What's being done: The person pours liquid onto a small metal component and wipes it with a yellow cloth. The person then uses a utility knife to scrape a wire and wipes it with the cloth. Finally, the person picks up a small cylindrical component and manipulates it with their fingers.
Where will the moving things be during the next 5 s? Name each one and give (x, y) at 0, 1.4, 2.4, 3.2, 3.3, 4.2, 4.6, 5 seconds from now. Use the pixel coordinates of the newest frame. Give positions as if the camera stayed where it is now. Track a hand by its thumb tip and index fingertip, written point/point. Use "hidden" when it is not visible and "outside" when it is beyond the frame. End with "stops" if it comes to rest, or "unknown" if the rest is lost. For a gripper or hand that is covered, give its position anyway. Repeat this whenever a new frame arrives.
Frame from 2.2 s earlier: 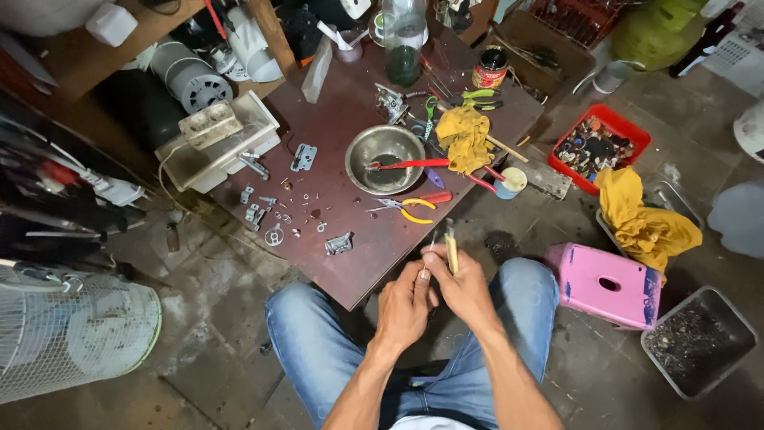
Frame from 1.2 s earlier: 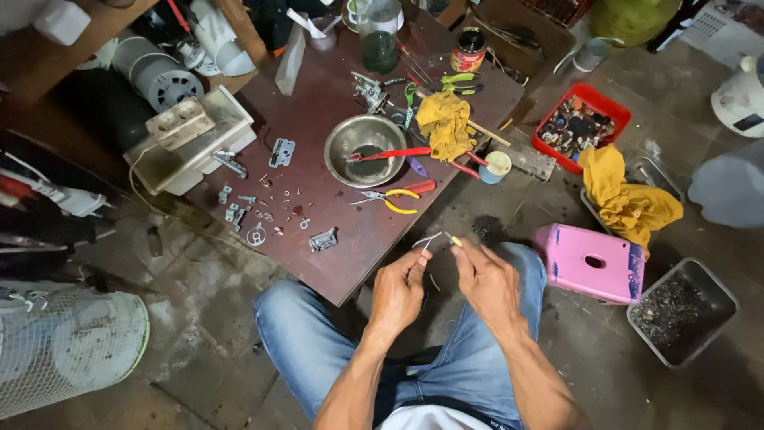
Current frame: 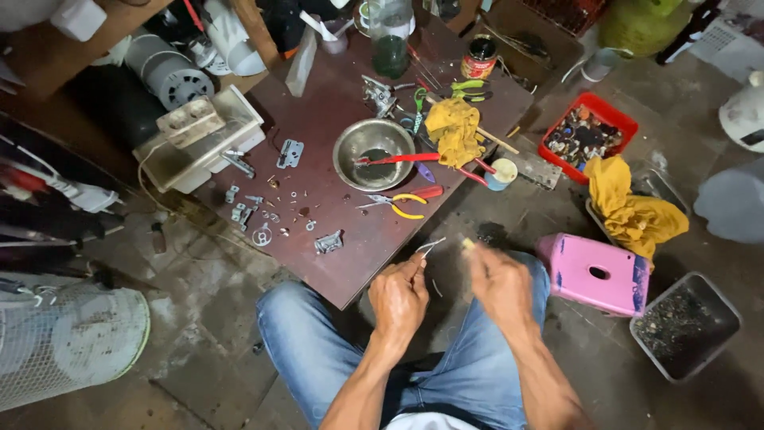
yellow utility knife: (469, 246) (455, 237) (452, 228) (436, 223) (439, 217) (442, 220) (432, 211) (383, 224)
thin bent wire: (427, 247) (423, 238) (424, 236) (412, 233) (412, 233) (411, 234) (389, 232) (358, 231)
left hand: (420, 267)/(424, 259) (421, 242)/(425, 236) (422, 244)/(422, 235) (410, 235)/(407, 228) (410, 233)/(408, 227) (408, 238)/(414, 239) (389, 242)/(394, 241) (358, 240)/(364, 241)
right hand: (464, 256)/(465, 249) (456, 240)/(452, 233) (453, 236)/(453, 230) (446, 230)/(445, 226) (442, 227)/(441, 224) (445, 229)/(441, 221) (432, 228)/(434, 224) (410, 223)/(398, 211)

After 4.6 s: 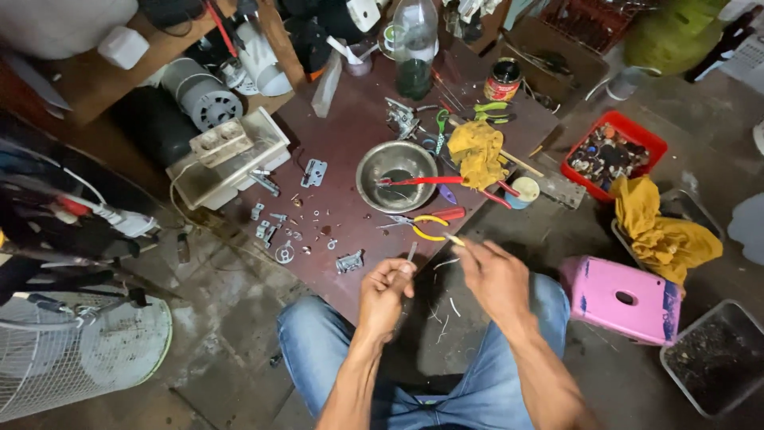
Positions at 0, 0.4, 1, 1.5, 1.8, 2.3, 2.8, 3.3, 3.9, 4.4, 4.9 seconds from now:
yellow utility knife: (455, 240) (403, 249) (412, 254) stops
thin bent wire: (409, 257) (379, 254) (424, 228) (462, 247) (490, 261) (485, 283) (479, 307) (452, 369) (460, 263) (403, 233) (397, 214)
small stained yellow cloth: (476, 153) (476, 153) (482, 138) (504, 236) (557, 220) (504, 268) (497, 284) (497, 317) (469, 312) (469, 178) (450, 170)
left hand: (409, 267)/(415, 266) (378, 264)/(384, 265) (423, 236)/(428, 233) (492, 249)/(499, 257) (482, 266)/(491, 274) (495, 285)/(507, 290) (475, 295)/(494, 308) (452, 366)/(461, 373) (456, 262)/(460, 269) (402, 219)/(410, 227) (395, 211)/(395, 202)
right hand: (453, 254)/(455, 250) (430, 246)/(418, 234) (488, 143)/(494, 136) (506, 226)/(504, 231) (570, 203)/(559, 216) (523, 238)/(511, 261) (497, 304)/(498, 270) (509, 299)/(495, 288) (484, 277)/(468, 284) (486, 145)/(477, 143) (405, 220)/(400, 210)

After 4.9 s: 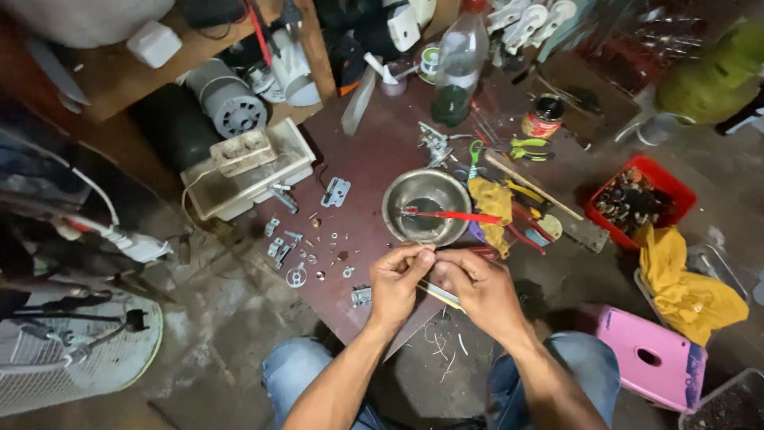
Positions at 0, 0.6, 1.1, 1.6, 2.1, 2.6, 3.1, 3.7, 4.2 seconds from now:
thin bent wire: (432, 254) (482, 244) (524, 235) (514, 243) (508, 241) (505, 235) (405, 263) (315, 212) (319, 220)
gray metal latch housing: (361, 295) (361, 295) (361, 295) (365, 274) (371, 236) (368, 244) stops
small brass cylinder: hidden hidden hidden hidden hidden hidden (298, 215) (280, 222) (281, 223)
left hand: (430, 251)/(430, 241) (467, 362)/(501, 355) (352, 319)/(342, 282) (363, 293)/(355, 277) (379, 254)/(363, 248) (311, 236)/(300, 229) (307, 226)/(307, 223) (284, 223)/(277, 220) (285, 223)/(278, 219)
right hand: (441, 263)/(436, 251) (516, 218)/(505, 226) (507, 230)/(509, 231) (502, 237)/(502, 233) (493, 236)/(494, 231) (496, 238)/(488, 228) (402, 245)/(400, 240) (336, 205)/(339, 210) (334, 223)/(341, 217)

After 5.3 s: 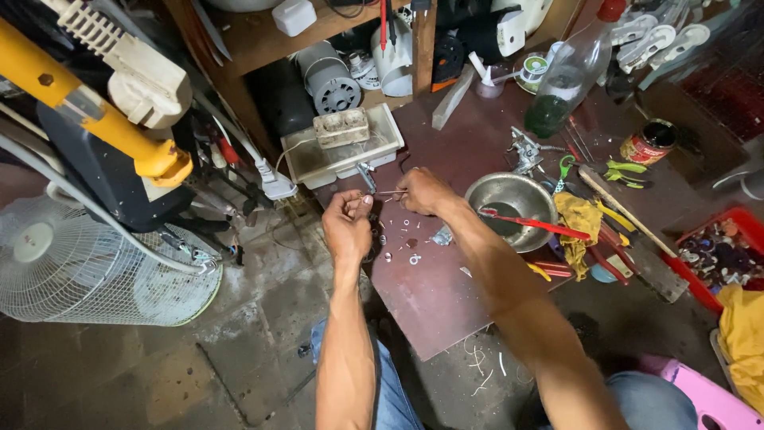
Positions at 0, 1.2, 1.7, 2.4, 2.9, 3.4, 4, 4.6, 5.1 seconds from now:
thin bent wire: (389, 192) (487, 212) (489, 210) (485, 229) (509, 264) (494, 237) (485, 237) (488, 249) (489, 241)
small brass cylinder: (362, 199) (445, 221) (444, 221) (443, 217) (450, 216) (445, 219) stops
left hand: (367, 199)/(362, 195) (457, 231)/(445, 218) (455, 229)/(442, 219) (454, 224)/(442, 212) (464, 223)/(452, 212) (459, 226)/(442, 216) stops
right hand: (405, 203)/(399, 203) (450, 220)/(449, 211) (451, 222)/(446, 211) (481, 204)/(461, 196) (499, 250)/(483, 223) (484, 233)/(481, 224) (466, 232)/(464, 228) stops

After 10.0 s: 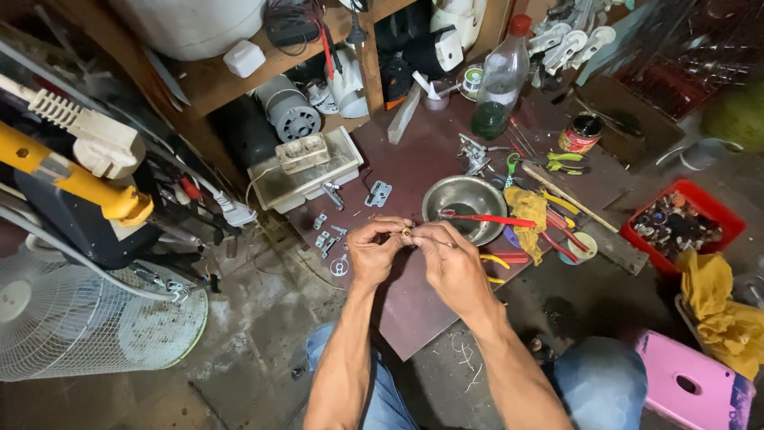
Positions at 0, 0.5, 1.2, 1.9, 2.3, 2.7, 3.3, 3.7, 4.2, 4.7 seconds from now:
thin bent wire: (434, 240) (434, 243) (417, 187) (357, 214) (357, 213) (356, 217) (369, 172) (399, 183) (406, 190) (452, 165)
small brass cylinder: (406, 232) (407, 232) (330, 206) (323, 207) (324, 206) (325, 206) (353, 205) (391, 217) (397, 218) (399, 221)
left hand: (414, 235)/(404, 230) (414, 234)/(405, 231) (335, 208)/(330, 203) (324, 208)/(321, 203) (326, 207)/(324, 203) (326, 207)/(324, 203) (353, 209)/(348, 200) (394, 223)/(388, 212) (400, 224)/(394, 213) (403, 226)/(397, 215)
right hand: (420, 236)/(413, 238) (419, 236)/(411, 238) (413, 215)/(400, 208) (376, 217)/(379, 219) (376, 217)/(382, 217) (378, 217)/(383, 216) (380, 199)/(374, 190) (396, 216)/(391, 207) (401, 220)/(395, 211) (435, 189)/(411, 180)

